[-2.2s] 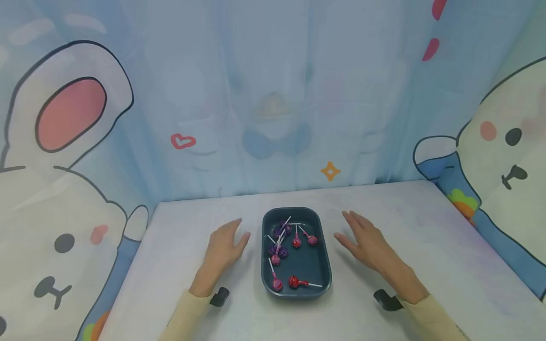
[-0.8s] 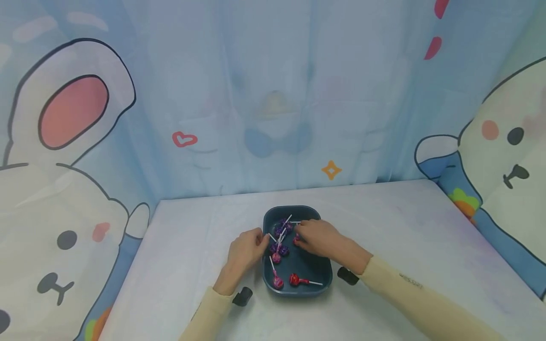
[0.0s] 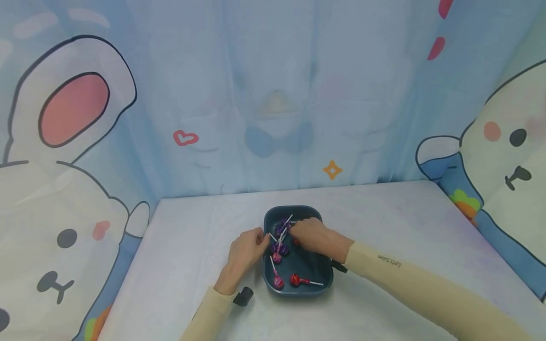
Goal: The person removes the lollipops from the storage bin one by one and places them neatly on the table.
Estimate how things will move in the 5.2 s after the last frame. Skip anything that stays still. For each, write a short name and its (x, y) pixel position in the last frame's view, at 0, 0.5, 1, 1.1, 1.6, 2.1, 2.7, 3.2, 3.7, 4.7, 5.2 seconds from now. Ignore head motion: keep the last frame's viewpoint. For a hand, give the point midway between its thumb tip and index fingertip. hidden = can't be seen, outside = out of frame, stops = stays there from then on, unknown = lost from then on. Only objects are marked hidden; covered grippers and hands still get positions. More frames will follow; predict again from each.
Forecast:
reddish-pink lollipop: hidden hidden (293, 237) (293, 236) (300, 228) (313, 222) (337, 217) (341, 232) stops
right hand: (312, 237) (312, 237) (309, 235) (308, 235) (315, 230) (329, 224) (352, 220) (356, 232) (355, 232) (335, 217) (310, 229)

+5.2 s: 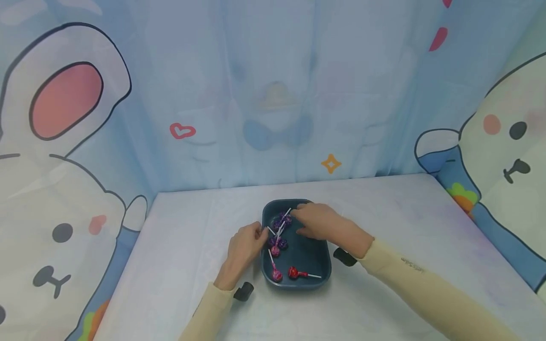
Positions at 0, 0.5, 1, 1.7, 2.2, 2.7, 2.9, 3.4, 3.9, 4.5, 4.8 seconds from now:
purple lollipop: (282, 243) (282, 243) (284, 239) (286, 232) (294, 220) (302, 216) (305, 215) (314, 215) (331, 212) (348, 220) (350, 223)
right hand: (309, 223) (300, 238) (297, 242) (303, 234) (312, 223) (317, 220) (319, 220) (327, 219) (343, 216) (361, 221) (364, 226)

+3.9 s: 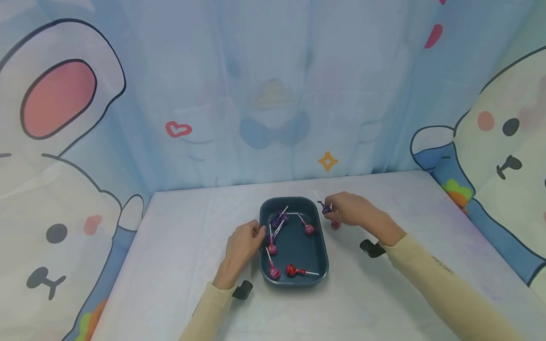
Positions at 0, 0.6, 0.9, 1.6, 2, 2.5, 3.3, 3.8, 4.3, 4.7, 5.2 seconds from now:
purple lollipop: (328, 209) (345, 217) (347, 221) stops
right hand: (340, 214) (358, 219) (360, 223) (360, 224) (359, 218) (354, 211) (333, 210) (318, 220) (306, 242) (301, 259) (304, 266)

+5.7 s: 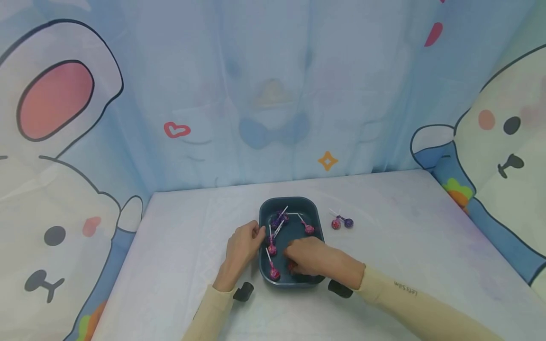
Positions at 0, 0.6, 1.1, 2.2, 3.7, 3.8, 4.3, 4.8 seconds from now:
red lollipop: (292, 267) (295, 244) (303, 232) (335, 208) stops
right hand: (304, 263) (309, 246) (317, 236) (349, 208) (348, 208) (349, 208) (345, 204) (328, 201)

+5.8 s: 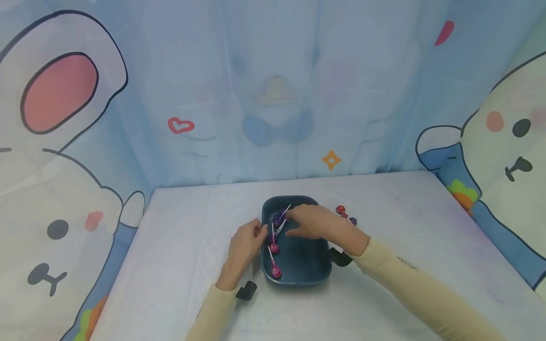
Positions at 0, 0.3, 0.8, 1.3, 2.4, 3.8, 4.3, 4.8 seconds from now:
pink lollipop: (276, 272) (276, 272) (276, 272) hidden (289, 252) (352, 209) stops
right hand: (301, 226) (294, 241) (291, 265) (292, 267) (305, 253) (363, 211) stops

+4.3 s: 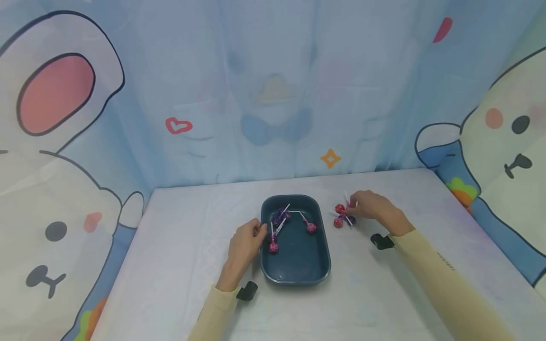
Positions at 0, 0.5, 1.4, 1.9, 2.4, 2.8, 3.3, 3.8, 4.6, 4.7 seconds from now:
pink lollipop: (274, 248) (274, 248) (274, 248) (274, 248) (274, 248) (274, 248) (274, 248) (277, 244) (282, 238) (284, 236)
right hand: (362, 210) (363, 211) (349, 200) (334, 203) (310, 218) (296, 235) (291, 245) (289, 244) (299, 239) (301, 238)

